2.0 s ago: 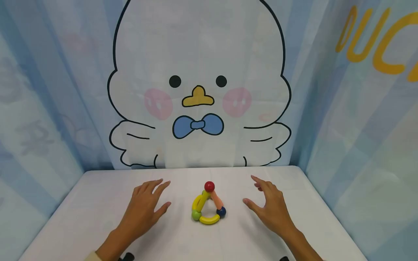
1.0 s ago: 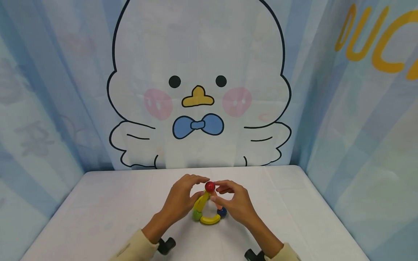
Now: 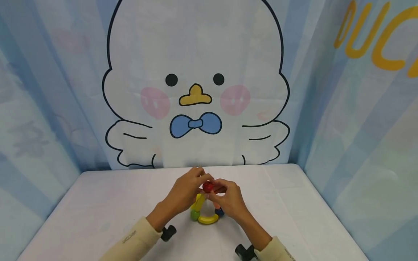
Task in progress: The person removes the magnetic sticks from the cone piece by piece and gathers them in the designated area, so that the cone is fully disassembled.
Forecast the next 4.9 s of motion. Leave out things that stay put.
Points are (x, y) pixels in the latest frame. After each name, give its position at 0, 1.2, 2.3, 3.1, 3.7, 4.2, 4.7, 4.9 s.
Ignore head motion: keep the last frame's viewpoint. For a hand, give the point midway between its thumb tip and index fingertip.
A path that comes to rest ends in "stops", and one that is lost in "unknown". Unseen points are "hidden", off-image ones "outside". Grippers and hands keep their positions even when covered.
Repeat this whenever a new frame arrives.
red magnetic ball: (208, 186) (190, 187) (159, 197) (140, 201) (137, 202) stops
left hand: (210, 188) (192, 188) (162, 197) (143, 202) (140, 202) (140, 202) (141, 200) (144, 196)

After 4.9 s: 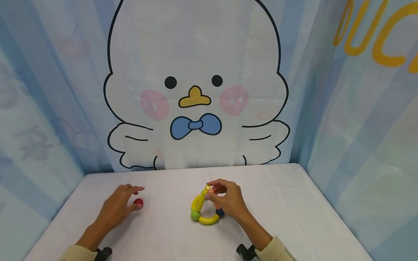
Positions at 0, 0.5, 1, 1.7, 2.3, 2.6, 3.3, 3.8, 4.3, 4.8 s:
straight yellow magnetic stick: (201, 202) (201, 202) (201, 202) (201, 199) (200, 200) (199, 200) (193, 202) (186, 206) (181, 210) (179, 213)
left hand: (145, 197) (166, 193) (187, 194) (205, 195) (206, 194) (204, 195) (194, 197) (185, 202) (178, 209) (175, 214)

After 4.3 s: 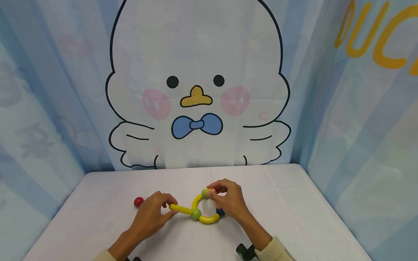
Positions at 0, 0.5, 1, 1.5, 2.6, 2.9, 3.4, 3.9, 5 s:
straight yellow magnetic stick: hidden hidden hidden hidden (206, 192) (208, 192) (207, 194) (208, 199) (209, 204)
left hand: (179, 208) (176, 213) (173, 216) (174, 216) (204, 190) (208, 189) (207, 192) (209, 200) (212, 212)

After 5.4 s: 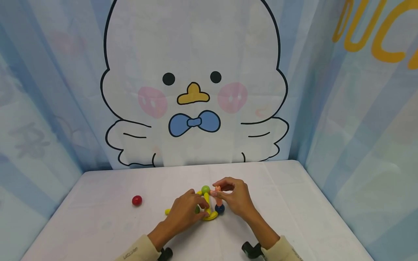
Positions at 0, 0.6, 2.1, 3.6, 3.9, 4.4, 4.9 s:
straight yellow magnetic stick: (168, 212) (168, 212) (168, 212) (176, 212) (177, 213) stops
straight peach magnetic stick: (218, 197) (224, 198) (235, 208) stops
left hand: (210, 210) (210, 211) (210, 210) (183, 212) (184, 214) (185, 215) (182, 217)
right hand: (214, 187) (224, 190) (240, 206) (199, 206) (194, 210) stops

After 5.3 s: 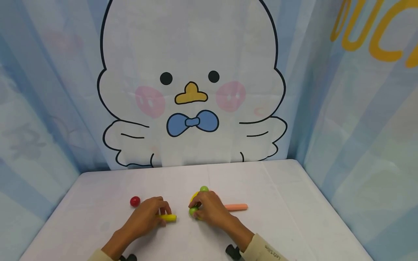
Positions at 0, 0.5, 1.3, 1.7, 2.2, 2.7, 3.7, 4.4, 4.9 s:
straight yellow magnetic stick: (165, 217) (148, 220) (126, 224) (122, 226) (121, 226) stops
left hand: (170, 219) (153, 221) (130, 224) (127, 226) (128, 225) (129, 221) (164, 206) (197, 208) (209, 213)
right hand: (193, 211) (193, 210) (193, 210) (193, 211) (193, 211) (193, 212) (198, 196) (205, 184) (205, 186)

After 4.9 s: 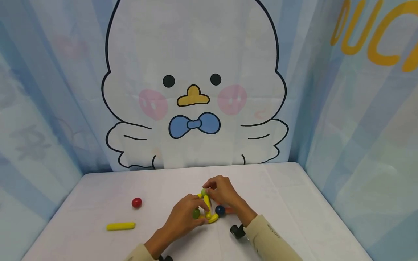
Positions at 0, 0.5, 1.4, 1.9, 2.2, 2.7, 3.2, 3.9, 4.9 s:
straight yellow magnetic stick: (208, 206) (207, 205) (197, 201) (197, 201) (195, 200) (192, 201) (189, 205) (173, 218) (149, 234)
left hand: (210, 215) (211, 214) (192, 204) (196, 205) (193, 202) (189, 205) (186, 207) (171, 219) (148, 232)

